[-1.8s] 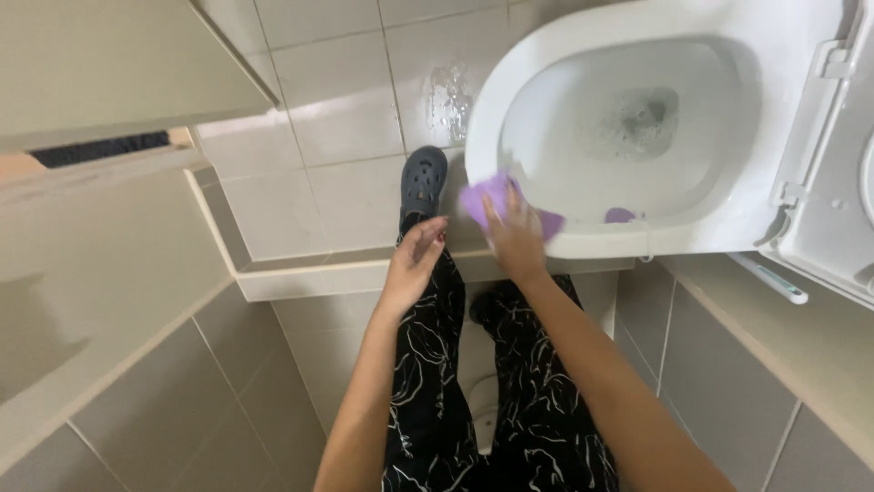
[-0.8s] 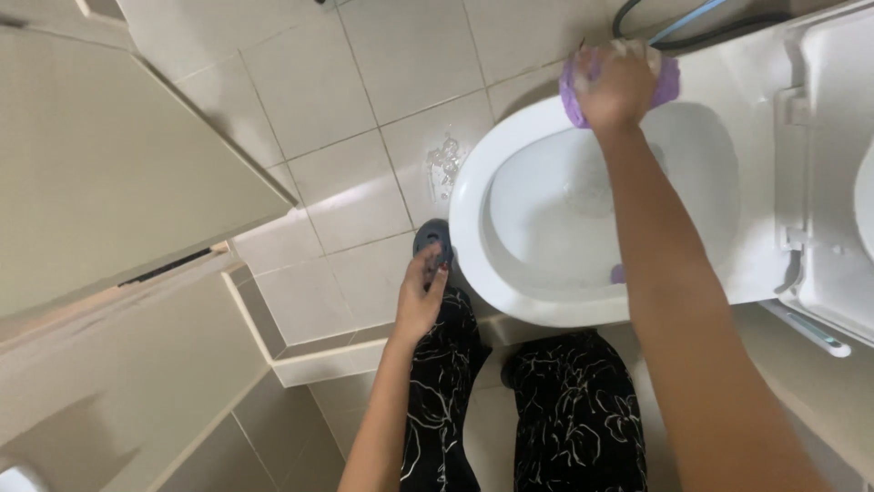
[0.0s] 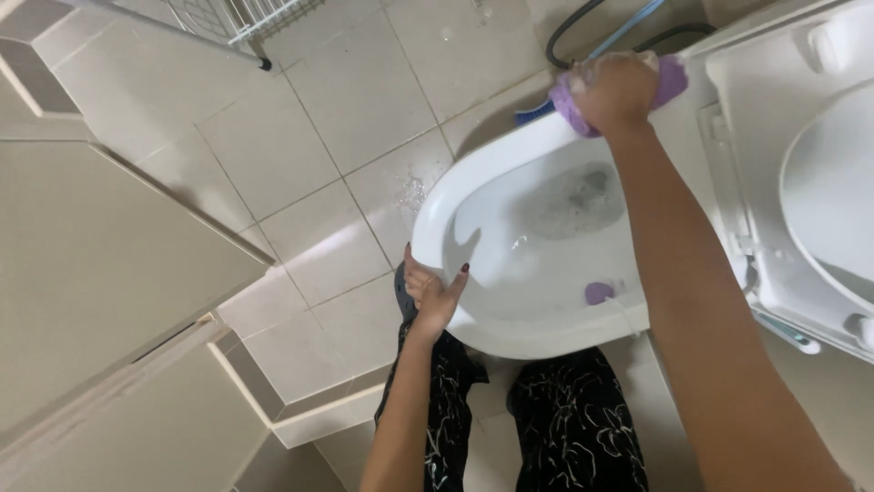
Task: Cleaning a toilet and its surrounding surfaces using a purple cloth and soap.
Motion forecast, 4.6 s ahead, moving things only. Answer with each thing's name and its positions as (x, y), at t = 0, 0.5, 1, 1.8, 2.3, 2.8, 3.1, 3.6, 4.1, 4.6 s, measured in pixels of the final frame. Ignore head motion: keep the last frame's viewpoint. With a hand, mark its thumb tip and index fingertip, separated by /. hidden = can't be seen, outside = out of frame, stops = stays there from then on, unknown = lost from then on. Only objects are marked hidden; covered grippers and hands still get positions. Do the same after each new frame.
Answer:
purple cloth: (617, 90) (452, 169) (669, 122) (616, 351) outside outside outside outside outside outside
white toilet lid with seat: (802, 178) (802, 178) (802, 178) (802, 178) (802, 178) outside outside outside outside (722, 296)
left hand: (467, 270)/(405, 250) (473, 273)/(412, 247) (462, 318)/(431, 282) (512, 370)/(473, 335) outside/(846, 365) unknown
right hand: (569, 68)/(593, 80) (415, 187)/(443, 188) (658, 122)/(656, 91) (625, 353)/(614, 335) outside outside outside outside outside outside

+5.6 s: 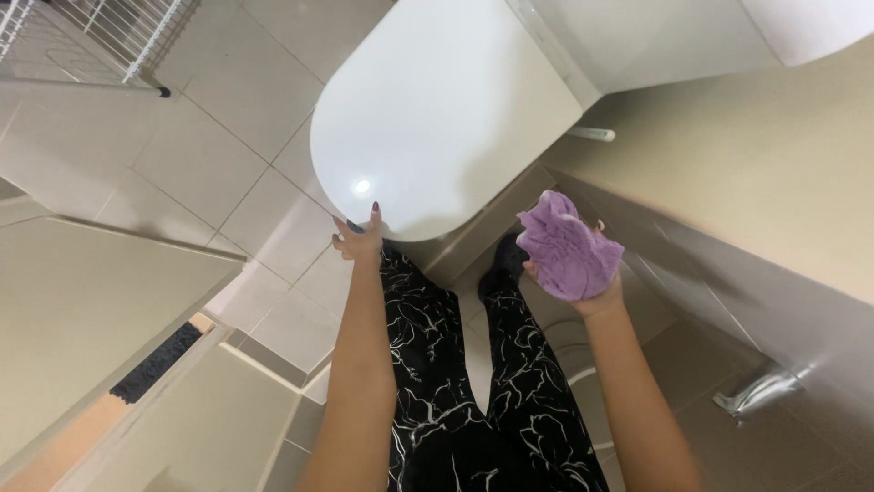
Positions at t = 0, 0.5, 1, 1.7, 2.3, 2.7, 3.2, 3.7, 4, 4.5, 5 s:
purple cloth: (569, 249) (567, 246) (519, 206) (525, 154) (523, 170) (496, 144) (433, 214) (394, 198) (480, 174) (361, 143) (477, 123)
white toilet lid with seat: (437, 112) (432, 117) (428, 138) stops
left hand: (378, 207)/(333, 219) (374, 206)/(330, 232) (421, 249)/(389, 244) (409, 229)/(407, 218) (382, 248)/(350, 232) (401, 242)/(359, 226) (384, 244)/(364, 226) (378, 248)/(352, 236) (373, 231)/(343, 228) (374, 236)/(344, 234) (381, 243)/(357, 241)
right hand: (602, 225)/(559, 213) (596, 222)/(553, 211) (522, 212)/(515, 172) (539, 151)/(524, 114) (517, 142)/(531, 142) (482, 148)/(499, 107) (421, 225)/(412, 199) (384, 208)/(369, 185) (469, 188)/(475, 149) (346, 160)/(341, 119) (454, 142)/(460, 102)

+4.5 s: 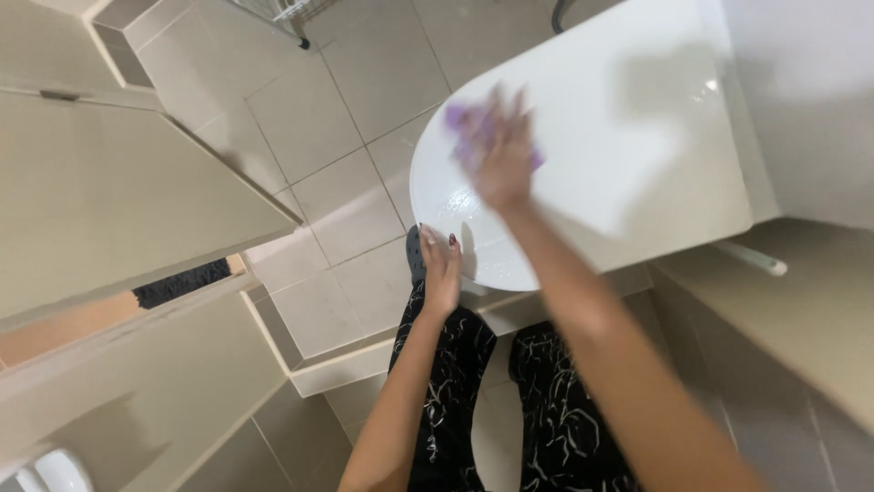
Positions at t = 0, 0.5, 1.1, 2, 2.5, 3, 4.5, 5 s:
purple cloth: (489, 134) (632, 164) (528, 328) (582, 395) (668, 365) (636, 283) (631, 209) (603, 163)
left hand: (453, 242)/(420, 227) (457, 253)/(429, 240) (491, 301)/(504, 282) (537, 391)/(547, 405) (609, 358)/(608, 383) (527, 249)/(535, 243) (543, 284)/(547, 258) (512, 238)/(470, 204)
right hand: (462, 147)/(481, 99) (592, 175)/(624, 131) (520, 329)/(518, 303) (748, 407)/(732, 392) (725, 336)/(705, 320) (709, 271)/(722, 258) (629, 196)/(629, 177) (587, 194)/(601, 139)

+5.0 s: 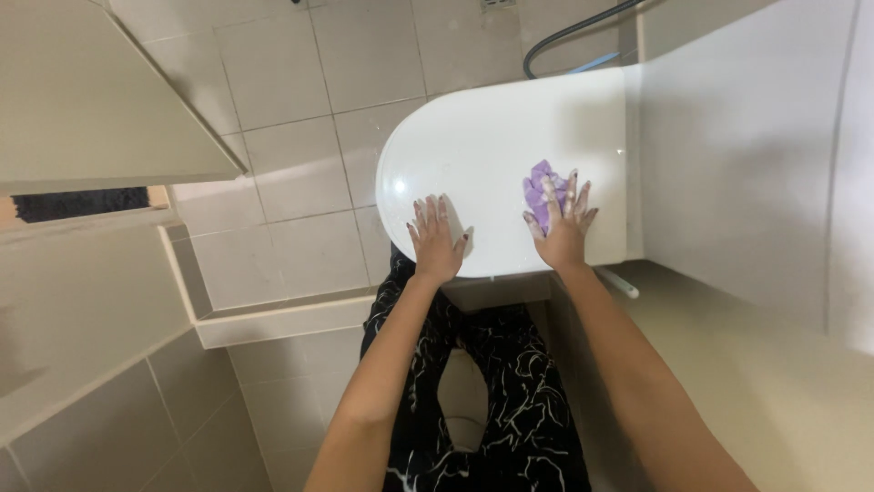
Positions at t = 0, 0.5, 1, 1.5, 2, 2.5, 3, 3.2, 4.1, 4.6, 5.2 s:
purple cloth: (549, 195) (505, 106) (614, 144) (445, 231) (552, 146) (577, 241) (527, 222) (527, 224) (552, 234) (606, 259) (587, 268)
left hand: (466, 236)/(438, 200) (454, 213)/(409, 182) (409, 212)/(398, 200) (410, 224)/(402, 217) (428, 231)/(397, 225) (498, 248)/(472, 215) (525, 249)/(509, 224) (519, 237)/(505, 221) (511, 207)/(530, 206) (553, 218)/(550, 226) (534, 223)/(535, 237)
right hand: (532, 216)/(552, 177) (502, 129)/(517, 91) (597, 160)/(625, 136) (447, 242)/(443, 212) (539, 163)/(560, 135) (565, 246)/(581, 223) (541, 232)/(541, 214) (527, 241)/(527, 234) (559, 253)/(575, 238) (605, 259)/(612, 259) (637, 273)/(646, 270)

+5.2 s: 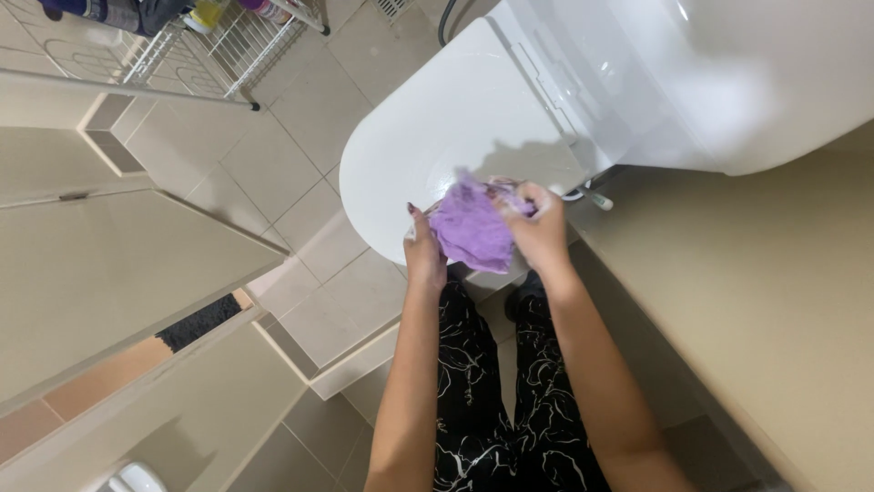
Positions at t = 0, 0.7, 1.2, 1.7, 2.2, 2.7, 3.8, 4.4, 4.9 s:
purple cloth: (474, 224) (498, 211) (501, 176) (495, 83) (467, 201) (411, 87) (456, 257) (475, 233) (442, 241)
left hand: (416, 209)/(437, 216) (472, 208)/(461, 207) (460, 234)/(449, 214) (416, 223)/(381, 214) (395, 224)/(364, 225) (381, 237)/(356, 239) (411, 267)/(406, 275) (440, 240)/(479, 231) (432, 257)/(473, 225)
right hand: (505, 210)/(508, 205) (507, 184)/(526, 188) (486, 197)/(491, 165) (459, 124)/(466, 77) (451, 221)/(443, 198) (396, 117)/(392, 83) (465, 271)/(454, 254) (465, 215)/(477, 203) (416, 243)/(385, 221)

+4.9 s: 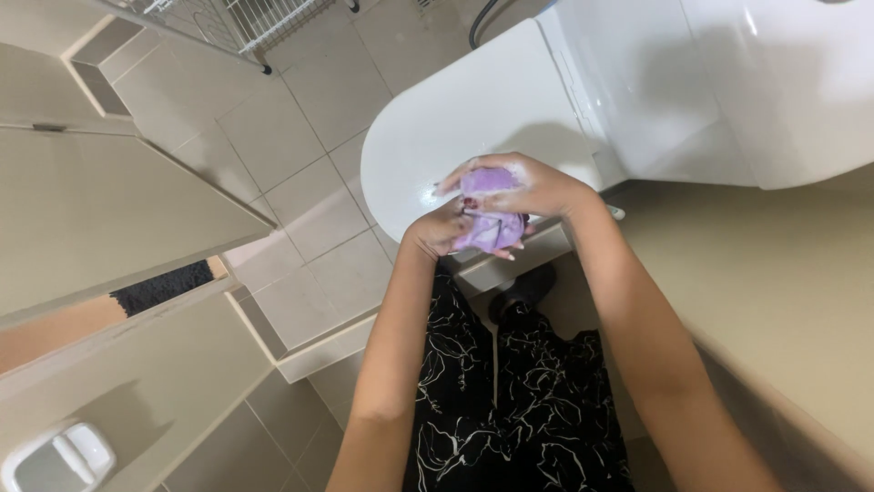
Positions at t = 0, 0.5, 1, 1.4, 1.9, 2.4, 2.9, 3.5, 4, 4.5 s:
purple cloth: (492, 209) (468, 169) (463, 169) (474, 122) (480, 118) (501, 166) (498, 230) (486, 223) (431, 197) (540, 107)
left hand: (478, 224)/(515, 202) (515, 211)/(510, 199) (500, 179)/(495, 173) (490, 140)/(478, 131) (469, 145)/(450, 133) (449, 162)/(447, 172) (475, 230)/(472, 221) (405, 233)/(407, 224) (417, 223)/(389, 200) (447, 222)/(410, 195)
right hand: (473, 205)/(446, 180) (424, 178)/(442, 176) (413, 116)/(432, 132) (471, 49)/(464, 81) (497, 128)/(495, 86) (529, 157)/(529, 132) (500, 199)/(500, 191) (487, 203)/(487, 193) (428, 235)/(407, 202) (511, 130)/(532, 88)

